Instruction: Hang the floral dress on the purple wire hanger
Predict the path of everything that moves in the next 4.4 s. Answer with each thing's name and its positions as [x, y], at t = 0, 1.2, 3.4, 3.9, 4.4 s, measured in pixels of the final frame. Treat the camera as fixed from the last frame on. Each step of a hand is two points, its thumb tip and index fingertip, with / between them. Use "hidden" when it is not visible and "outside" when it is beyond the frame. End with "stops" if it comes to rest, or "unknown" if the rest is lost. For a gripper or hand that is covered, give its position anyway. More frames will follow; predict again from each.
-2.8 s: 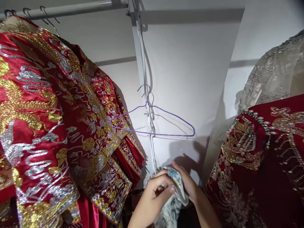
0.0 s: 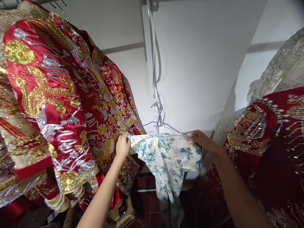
white and blue floral dress: [167, 166] [171, 158] [143, 167] [142, 170] [166, 155]
purple wire hanger: [159, 130] [161, 129] [153, 132] [151, 131] [151, 125]
left hand: [128, 141]/[132, 137] [144, 124]/[147, 127] unknown
right hand: [183, 141]/[186, 143] [183, 133]/[181, 132] [158, 173]/[163, 178] [160, 174]/[161, 181] [156, 170]/[156, 175]

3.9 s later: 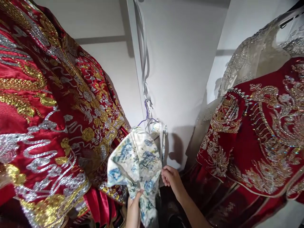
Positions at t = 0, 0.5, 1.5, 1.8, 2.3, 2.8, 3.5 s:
white and blue floral dress: [140, 171] [162, 150] [151, 148] [148, 151] [150, 146] [158, 153] [173, 188]
purple wire hanger: [148, 127] [148, 120] stops
left hand: [141, 189]/[138, 183] [160, 170]/[160, 171] [148, 131]/[149, 128] [147, 132]/[147, 136] [123, 131]/[123, 134] unknown
right hand: [160, 169]/[162, 176] [155, 166]/[156, 172] [153, 129]/[153, 135] [151, 133]/[152, 139] [155, 141]/[160, 146] [161, 159]/[164, 161] [171, 182]/[167, 175]

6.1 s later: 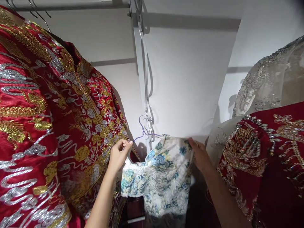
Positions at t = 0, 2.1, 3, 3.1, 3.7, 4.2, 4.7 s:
white and blue floral dress: [164, 181] [138, 193] [156, 177] [155, 175] [157, 174] [155, 170] [164, 181]
purple wire hanger: [150, 141] [152, 154] [157, 144] stops
right hand: [189, 139]/[184, 145] [155, 186]/[160, 203] [163, 163]/[162, 174] [163, 152]/[160, 161] [159, 148]/[157, 156] [154, 178]/[154, 189] [170, 190]/[168, 201]

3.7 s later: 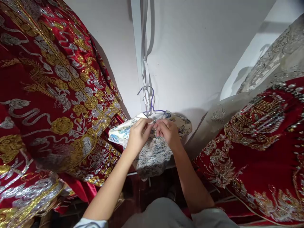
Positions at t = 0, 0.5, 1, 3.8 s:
white and blue floral dress: [153, 146] [150, 141] [160, 151] [142, 184]
purple wire hanger: [153, 116] [153, 116] [153, 116] [159, 126]
left hand: [152, 124]/[153, 123] [105, 134]/[106, 134] [129, 150]/[129, 150] [129, 131]/[129, 131]
right hand: [157, 121]/[154, 129] [149, 149]/[149, 158] [165, 158]/[162, 167] [165, 146]/[160, 143]

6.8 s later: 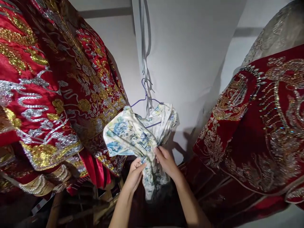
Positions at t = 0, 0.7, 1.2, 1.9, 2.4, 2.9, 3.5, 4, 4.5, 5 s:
white and blue floral dress: [147, 144] [143, 145] [149, 141] [147, 137] [146, 142] [151, 141] [157, 177] [159, 166] [138, 158] [142, 141]
left hand: [148, 164]/[145, 163] [152, 164]/[151, 159] [149, 155]/[144, 148] [155, 150]/[157, 150] [144, 112]/[145, 113] [126, 136]/[124, 143] [162, 156]/[164, 158] [150, 159]/[142, 167] [120, 148]/[125, 145] [118, 121]/[120, 119]
right hand: [155, 149]/[157, 157] [152, 146]/[155, 153] [152, 149]/[153, 156] [152, 110]/[152, 115] [150, 121]/[151, 126] [153, 149]/[154, 154] [154, 153]/[159, 160] [156, 150]/[157, 148] [150, 129]/[150, 120] [164, 121]/[172, 125]

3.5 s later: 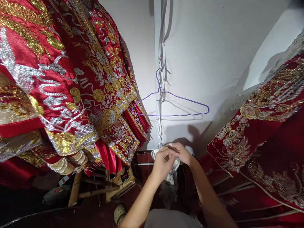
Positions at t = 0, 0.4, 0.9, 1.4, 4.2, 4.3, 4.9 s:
white and blue floral dress: [169, 172] [171, 161] [149, 151] [155, 135] [162, 145] [162, 144] [154, 139]
purple wire hanger: [164, 105] [164, 105] [160, 107] [166, 103] [171, 97] [164, 95] [161, 106]
left hand: [176, 152]/[177, 154] [161, 153]/[153, 160] [132, 140]/[136, 137] [130, 112]/[132, 111] unknown
right hand: [166, 148]/[170, 155] [170, 146]/[170, 144] [163, 123]/[163, 114] [180, 115]/[189, 120] [213, 103]/[205, 106] [207, 101]/[199, 104] [174, 137]/[171, 141]

